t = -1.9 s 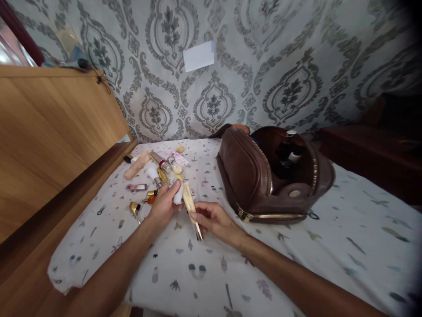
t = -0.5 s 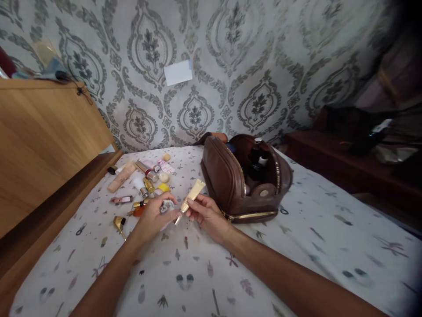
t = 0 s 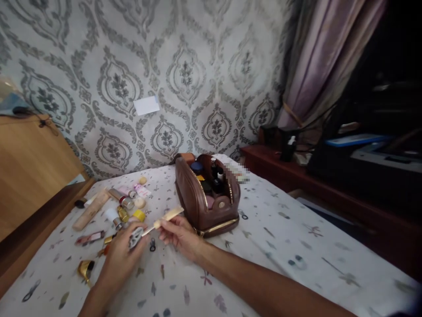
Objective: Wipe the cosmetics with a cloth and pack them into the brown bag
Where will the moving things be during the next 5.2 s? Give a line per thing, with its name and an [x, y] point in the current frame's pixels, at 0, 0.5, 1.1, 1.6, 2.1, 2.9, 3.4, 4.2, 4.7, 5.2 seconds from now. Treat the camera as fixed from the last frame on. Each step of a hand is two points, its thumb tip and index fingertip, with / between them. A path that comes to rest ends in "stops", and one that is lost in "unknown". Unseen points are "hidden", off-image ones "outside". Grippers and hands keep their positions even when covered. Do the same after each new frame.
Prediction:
cream-gold cosmetic tube: [166, 219] [187, 180] [216, 171] hidden hidden hidden hidden hidden hidden hidden
white cloth: [135, 237] [147, 189] [206, 164] [214, 164] [218, 168] [214, 168] [213, 166] [208, 162] stops
left hand: [146, 234]/[146, 229] [161, 183]/[162, 181] [209, 164]/[211, 167] [216, 165]/[214, 167] [220, 173]/[218, 168] [214, 170]/[220, 169] [212, 167]/[217, 167] [209, 164]/[217, 156] [206, 165]/[213, 157] [207, 164]/[214, 157]
right hand: [161, 222]/[159, 225] [158, 229]/[155, 228] [157, 228]/[154, 230] [158, 229]/[153, 230] [157, 233]/[154, 236] stops

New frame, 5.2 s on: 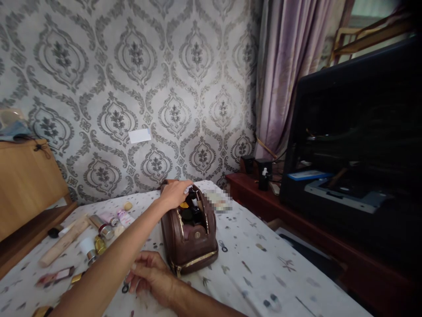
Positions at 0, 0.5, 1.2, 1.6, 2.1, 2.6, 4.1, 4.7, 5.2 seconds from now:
white cloth: [187, 190] [188, 185] [186, 183] [184, 174] hidden hidden [155, 200] [146, 228] [137, 254]
left hand: [186, 192]/[193, 186] [188, 188]/[190, 185] [191, 187]/[188, 186] [187, 179]/[190, 177] [181, 198]/[199, 193] [182, 188]/[189, 187] [160, 198]/[163, 201] [128, 243]/[140, 249] [135, 257]/[146, 241]
right hand: [130, 265]/[126, 267] [128, 267]/[126, 269] [128, 268]/[126, 268] [130, 266]/[129, 265] [130, 266]/[129, 265] [130, 266]/[129, 264] [130, 266]/[128, 264] [126, 261]/[127, 259] [129, 255]/[134, 256]

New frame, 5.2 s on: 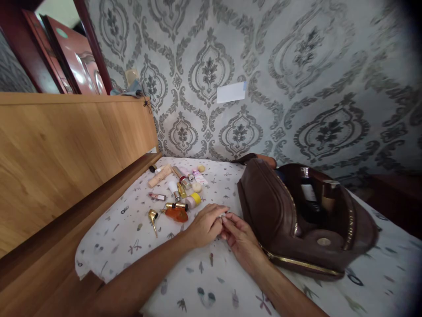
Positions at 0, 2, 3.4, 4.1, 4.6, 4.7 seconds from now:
white cloth: [222, 217] [171, 184] [206, 220] [199, 215] [195, 214] [202, 221]
white bottle with silver cap: [174, 189] [174, 187] [211, 240] [220, 228] [213, 226] [217, 227]
left hand: [220, 219]/[232, 211] [178, 185]/[178, 178] [207, 210]/[207, 226] [209, 217]/[209, 203] [203, 210]/[205, 217] [208, 219]/[211, 214]
right hand: [221, 216]/[220, 218] [207, 279]/[211, 289] [207, 246]/[206, 236] [219, 225]/[227, 233] [220, 225]/[220, 223] [220, 224]/[222, 225]

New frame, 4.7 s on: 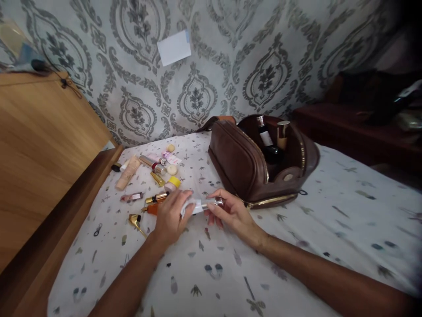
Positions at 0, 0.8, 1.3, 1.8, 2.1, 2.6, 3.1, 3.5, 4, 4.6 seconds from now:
white cloth: [187, 206] [190, 208] [191, 203] [280, 222] [295, 209] hidden hidden hidden [293, 210] [291, 227]
white bottle with silver cap: [203, 205] [203, 219] [211, 219] [409, 140] outside [309, 135] [295, 162] [287, 168] [282, 164] [282, 164]
left hand: [193, 202]/[194, 195] [195, 203]/[198, 196] [193, 193]/[198, 193] [282, 213]/[285, 193] [308, 205]/[303, 177] [291, 209]/[302, 189] [292, 204]/[300, 174] [293, 207]/[299, 176] [291, 210]/[295, 175] [276, 224]/[304, 192]
right hand: [205, 203]/[207, 201] [200, 221]/[207, 211] [210, 216]/[210, 199] unknown

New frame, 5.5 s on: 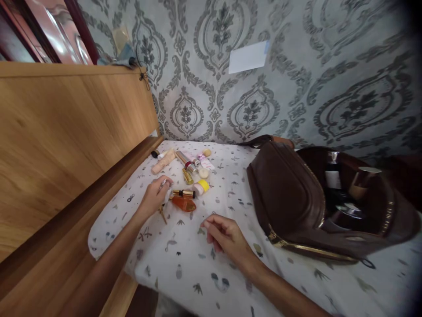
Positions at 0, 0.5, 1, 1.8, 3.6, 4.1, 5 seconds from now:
white cloth: hidden hidden [188, 197] hidden hidden [215, 217] [214, 219]
gold high-heel-shaped bottle: [162, 211] [161, 209] [199, 213] [217, 221] [224, 204] [223, 201] [233, 205]
left hand: [170, 183]/[174, 186] [165, 199]/[158, 204] [201, 204]/[197, 201] [220, 205]/[217, 219] unknown
right hand: [203, 221]/[205, 233] [204, 225]/[204, 235] [208, 227]/[198, 223] [211, 229]/[214, 243] [216, 220]/[224, 225] [230, 210]/[230, 213] [236, 207]/[230, 203]

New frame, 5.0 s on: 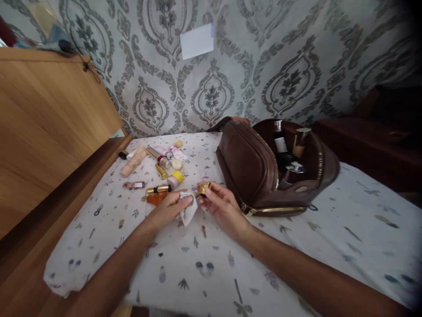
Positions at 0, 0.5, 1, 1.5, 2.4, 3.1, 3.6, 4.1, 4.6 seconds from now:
white cloth: [188, 208] [176, 200] [175, 195] hidden hidden [324, 146] [238, 165] [184, 184] [119, 166]
gold high-heel-shaped bottle: [203, 188] [203, 193] [185, 191] hidden hidden hidden [308, 158] stops
left hand: [195, 196]/[195, 206] [183, 196]/[190, 189] [191, 193]/[186, 199] unknown
right hand: [204, 189]/[200, 187] [195, 200]/[199, 184] [194, 209]/[197, 182] [198, 207]/[194, 194] [201, 210]/[193, 204] [201, 209]/[192, 203] [201, 206]/[196, 204] [199, 200]/[196, 203] [196, 198]/[196, 203]

